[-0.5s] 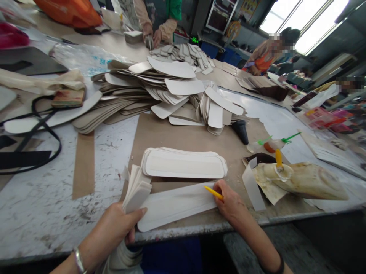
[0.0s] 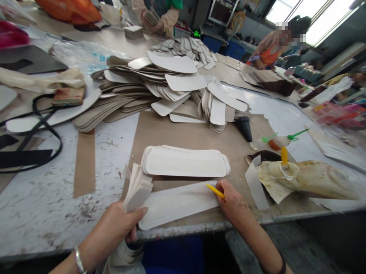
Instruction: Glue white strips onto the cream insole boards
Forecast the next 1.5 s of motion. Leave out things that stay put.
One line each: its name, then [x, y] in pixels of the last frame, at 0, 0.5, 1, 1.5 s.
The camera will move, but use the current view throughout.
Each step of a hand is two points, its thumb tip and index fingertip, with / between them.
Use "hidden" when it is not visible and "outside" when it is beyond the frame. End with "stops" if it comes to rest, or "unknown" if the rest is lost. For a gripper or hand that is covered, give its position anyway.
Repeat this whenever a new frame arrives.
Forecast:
yellow-handled glue brush: [217, 192] [216, 189] [235, 187] [242, 195]
bundle of white strips: [136, 198] [136, 199] [135, 197] [116, 207]
left hand: [150, 207]/[137, 231] [151, 208]/[138, 230] [148, 209]/[138, 228] [136, 215]/[120, 231]
right hand: [222, 194]/[218, 192] [223, 195]/[217, 192] [230, 188]/[229, 191] [223, 199]/[231, 211]

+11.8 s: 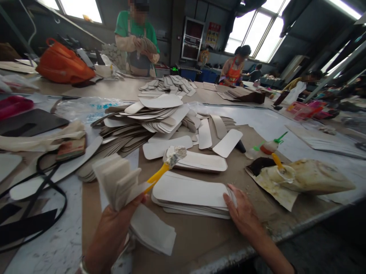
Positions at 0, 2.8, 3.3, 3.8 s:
yellow-handled glue brush: [162, 170] [324, 183] [323, 183] hidden
bundle of white strips: [123, 192] hidden hidden [143, 213]
cream insole board: [192, 190] [193, 203] stops
stack of cream insole boards: [193, 202] [196, 210] stops
right hand: [226, 196]/[227, 186] [318, 176]/[312, 177] [317, 179]/[315, 180] unknown

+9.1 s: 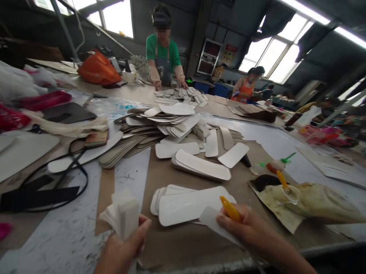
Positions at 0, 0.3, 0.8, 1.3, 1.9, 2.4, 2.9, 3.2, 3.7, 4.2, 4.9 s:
yellow-handled glue brush: [230, 210] [190, 196] [175, 198] [212, 198] [223, 196] [234, 195] [245, 205] [257, 214] [246, 166] [227, 191] [230, 203]
bundle of white strips: [124, 219] [144, 207] [146, 202] [150, 198] [150, 198] [145, 201] [140, 205] [143, 213] [149, 187] [158, 194] [155, 202]
cream insole board: [194, 205] [194, 205] [194, 205] [194, 205] [194, 205] [193, 211] [195, 215] [199, 221] [203, 166] stops
thin white strip: [223, 227] [215, 224] [209, 223] [194, 211] [188, 213] [191, 213] [195, 215] [198, 221] [203, 167] stops
left hand: [149, 221]/[144, 226] [162, 210]/[158, 219] [163, 207]/[160, 218] [166, 205]/[153, 225] [166, 209]/[154, 229] unknown
right hand: [217, 217]/[228, 227] [185, 209]/[193, 212] [176, 206]/[180, 208] [210, 204]/[212, 208] [224, 199]/[226, 200] [232, 195]/[232, 201] [231, 206]/[236, 217] [239, 214]/[237, 222] [236, 166]/[242, 175] [224, 180]/[215, 192] [220, 198]/[223, 202]

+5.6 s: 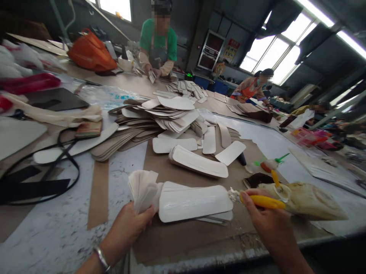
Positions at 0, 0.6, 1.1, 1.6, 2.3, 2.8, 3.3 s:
yellow-handled glue brush: [259, 200] [191, 212] [200, 209] [202, 208] [208, 203] [179, 193] [187, 198]
bundle of white strips: [143, 195] [164, 216] [156, 211] [155, 211] [143, 201] [145, 196] [148, 195]
thin white strip: hidden hidden [168, 230] [176, 220] [206, 226] [200, 214] [202, 214]
left hand: [162, 206]/[152, 220] [179, 239]/[179, 246] [180, 221]/[180, 218] [182, 216]/[177, 211] [163, 200]/[159, 214] [161, 197]/[156, 219] [166, 202]/[155, 219]
right hand: [245, 194]/[245, 197] [168, 223]/[175, 228] [178, 212]/[184, 220] [186, 205]/[185, 213] [197, 210]/[204, 218] [179, 202]/[184, 205] [191, 204]/[194, 206]

